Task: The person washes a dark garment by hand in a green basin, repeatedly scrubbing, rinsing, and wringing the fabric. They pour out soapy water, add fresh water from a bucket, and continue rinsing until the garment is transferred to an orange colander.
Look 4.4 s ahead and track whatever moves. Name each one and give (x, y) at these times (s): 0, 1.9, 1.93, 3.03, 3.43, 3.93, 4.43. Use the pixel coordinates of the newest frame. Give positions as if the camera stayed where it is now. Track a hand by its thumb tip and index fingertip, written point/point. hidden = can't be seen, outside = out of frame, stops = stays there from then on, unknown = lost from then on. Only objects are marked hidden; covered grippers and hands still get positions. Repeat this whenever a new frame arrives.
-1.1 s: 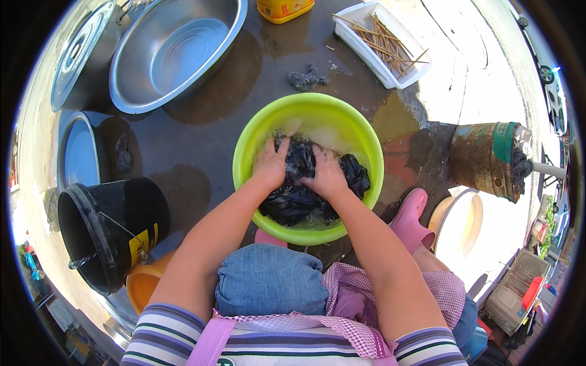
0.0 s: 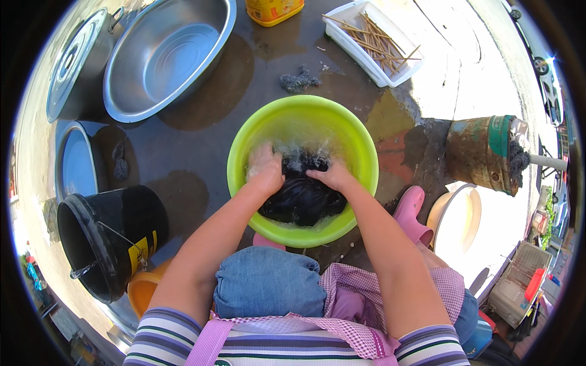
dark wet garment bundled with beige cloth: (300, 188) (294, 180) (295, 180) (294, 192) (297, 178) (289, 182) (284, 186)
left hand: (284, 174)/(280, 147) (277, 163)/(272, 156) (278, 164)/(272, 155) (272, 151)/(300, 152) (261, 147)/(286, 140) (266, 145)/(284, 139) (258, 160)/(278, 151)
right hand: (310, 174)/(325, 154) (306, 159)/(321, 138) (307, 168)/(319, 143) (308, 190)/(287, 176) (320, 182)/(338, 146) (292, 209)/(312, 160) (339, 180)/(302, 180)

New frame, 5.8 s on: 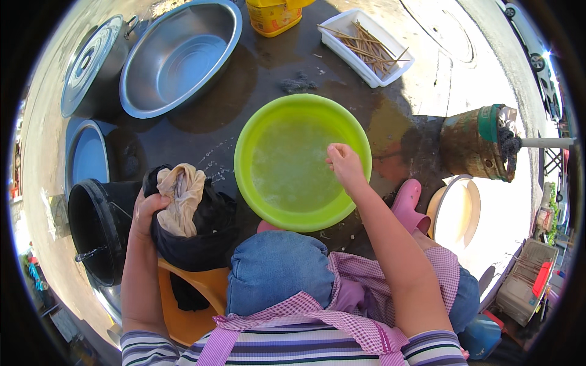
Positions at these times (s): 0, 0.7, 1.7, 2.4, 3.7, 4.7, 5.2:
dark wet garment bundled with beige cloth: (190, 218) (188, 301) hidden hidden hidden hidden hidden
green plastic basin: (303, 163) (303, 163) (304, 161) (418, 183) (427, 188) (353, 167) (349, 169)
cream basin with white rim: (454, 214) (454, 214) (454, 214) (454, 214) (459, 219) (480, 204) (490, 189)
left hand: (165, 199)/(178, 177) (182, 283)/(183, 270) (244, 154)/(240, 152) (413, 137)/(408, 129) (430, 140)/(425, 139) (323, 126)/(322, 127) (315, 130)/(312, 133)
right hand: (328, 148)/(329, 146) (342, 171)/(344, 155) (349, 189)/(348, 187) (425, 229)/(418, 224) (427, 225)/(418, 213) (462, 223)/(459, 221) (469, 185)/(463, 184)

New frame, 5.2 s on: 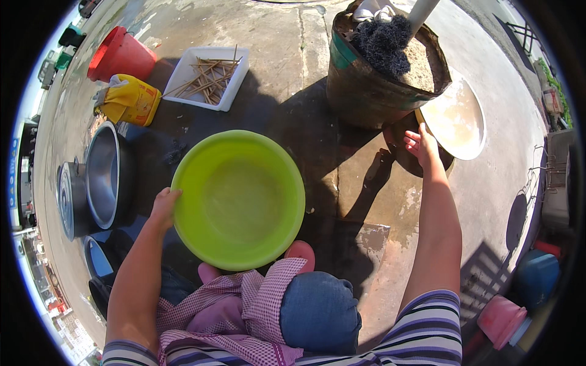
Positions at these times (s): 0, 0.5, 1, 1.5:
green plastic basin: (238, 200) (252, 179) (203, 207) (180, 208)
left hand: (181, 191)/(183, 193) (193, 144)/(196, 140) (169, 133)/(169, 139) (121, 158)/(133, 154)
right hand: (422, 128)/(414, 131) (318, 176)/(319, 176) (261, 229)/(263, 234) (254, 222)/(250, 224)

